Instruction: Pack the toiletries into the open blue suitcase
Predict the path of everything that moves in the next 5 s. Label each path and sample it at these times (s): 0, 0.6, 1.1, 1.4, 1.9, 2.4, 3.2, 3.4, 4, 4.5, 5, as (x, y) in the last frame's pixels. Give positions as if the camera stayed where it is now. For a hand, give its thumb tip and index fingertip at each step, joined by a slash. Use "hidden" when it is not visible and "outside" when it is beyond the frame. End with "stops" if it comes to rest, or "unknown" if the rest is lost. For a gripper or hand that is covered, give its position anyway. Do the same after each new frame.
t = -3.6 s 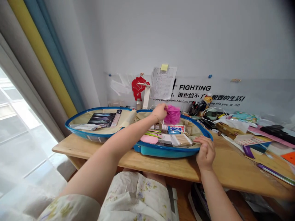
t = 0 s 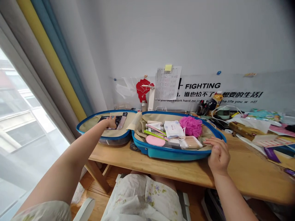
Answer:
blue suitcase: (148, 134) (148, 134) (148, 134) (148, 134) (148, 134) (148, 134) (144, 134) (149, 134) (170, 137) stops
black toothbrush multipack: (115, 122) (117, 116) (146, 123) (157, 131) (157, 132) (153, 133) (153, 133) (153, 133) (179, 135) (181, 133) hidden
left hand: (118, 128)/(117, 119) (111, 122)/(114, 115) (136, 126)/(144, 119) (144, 133)/(156, 127) (159, 134)/(159, 126) (140, 130)/(143, 124) (111, 139)/(113, 140) (118, 140)/(120, 141) (144, 147)/(146, 145) (116, 143)/(119, 135) (117, 144)/(119, 135)
right hand: (216, 146)/(204, 144) (216, 146)/(204, 144) (216, 146)/(204, 144) (217, 146)/(204, 144) (217, 146)/(204, 144) (217, 146)/(204, 144) (174, 152)/(176, 150) (185, 155)/(187, 151) (199, 138)/(204, 137) (187, 135)/(197, 135) unknown

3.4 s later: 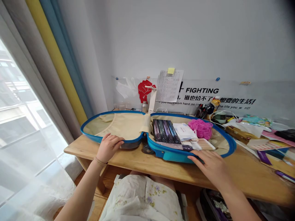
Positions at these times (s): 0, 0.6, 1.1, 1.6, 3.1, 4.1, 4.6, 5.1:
blue suitcase: (153, 135) (172, 139) stops
white tissue packet: (184, 131) (184, 131) (184, 131) (184, 131) (184, 131) (184, 131) (189, 126) (159, 119)
black toothbrush multipack: (166, 133) (185, 136) (185, 135) hidden (129, 125) stops
left hand: (122, 140)/(124, 141) (148, 147)/(150, 145) (119, 143)/(123, 135) (120, 144)/(123, 135) (119, 143)/(119, 144) (118, 144)/(119, 135) stops
right hand: (189, 156)/(190, 153) (201, 140)/(204, 139) (189, 136)/(197, 137) unknown

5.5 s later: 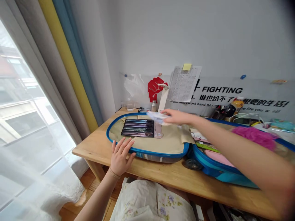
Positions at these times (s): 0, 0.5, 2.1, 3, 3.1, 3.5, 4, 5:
pink bath loofah: (255, 138) (255, 138) hidden (122, 126) stops
white tissue packet: (158, 117) (124, 137) (131, 137) stops
green toothbrush: (206, 147) (206, 147) (206, 147) (206, 147) (206, 147) (206, 147) (210, 147) (157, 141)
right hand: (165, 121)/(161, 114) (127, 144)/(122, 139) unknown

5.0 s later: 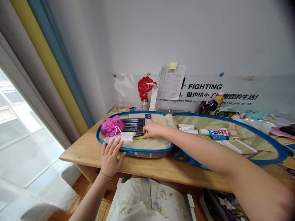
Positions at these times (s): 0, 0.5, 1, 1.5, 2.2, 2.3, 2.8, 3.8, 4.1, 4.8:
green toothbrush: hidden hidden (190, 135) (193, 116) (140, 140) (140, 140) (145, 139) stops
green toothbrush: hidden (192, 139) (192, 139) (192, 139) (192, 139) (192, 139) (192, 139) (193, 134) (166, 126) (141, 142)
right hand: (145, 136)/(145, 134) (188, 129)/(187, 128) (195, 137)/(195, 137) (191, 121)/(191, 123) (144, 141)/(139, 139) (145, 140)/(139, 141) (165, 120)/(160, 121) (199, 135)/(199, 135) (172, 125)/(165, 125) (145, 142)/(140, 142)

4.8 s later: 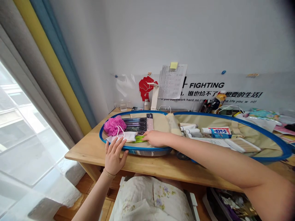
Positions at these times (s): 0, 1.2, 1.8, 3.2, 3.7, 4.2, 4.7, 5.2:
pink oval soap: hidden (204, 145) (148, 134) (143, 139) stops
toothpaste tube: (217, 132) (217, 132) (217, 132) (217, 132) (215, 131) (209, 129) (177, 111) (133, 128)
right hand: (147, 140)/(142, 141) (210, 150)/(196, 143) (153, 135)/(145, 133) (184, 115)/(180, 115) (208, 129)/(210, 128) (207, 125)/(207, 125) (172, 108)/(169, 102) (132, 131)/(129, 126)

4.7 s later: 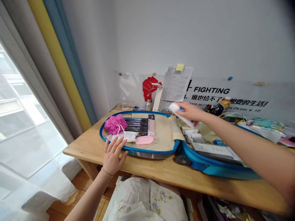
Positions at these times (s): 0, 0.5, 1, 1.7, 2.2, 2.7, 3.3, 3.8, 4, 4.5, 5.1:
toothpaste tube: (182, 114) (135, 128) (134, 131) (139, 131) stops
small white bottle: (191, 132) (191, 132) (191, 132) (191, 132) (191, 132) (191, 132) (191, 132) (191, 131) (187, 117) (134, 133) (132, 134)
right hand: (176, 111)/(173, 104) (133, 131)/(130, 125) (129, 131)/(130, 130) (197, 116)/(192, 117) (214, 134)/(209, 134) (195, 131)/(189, 128) (194, 132)/(194, 132) (197, 128)/(197, 129) (194, 118)/(193, 119) (138, 130)/(138, 130) (149, 116)/(149, 117)

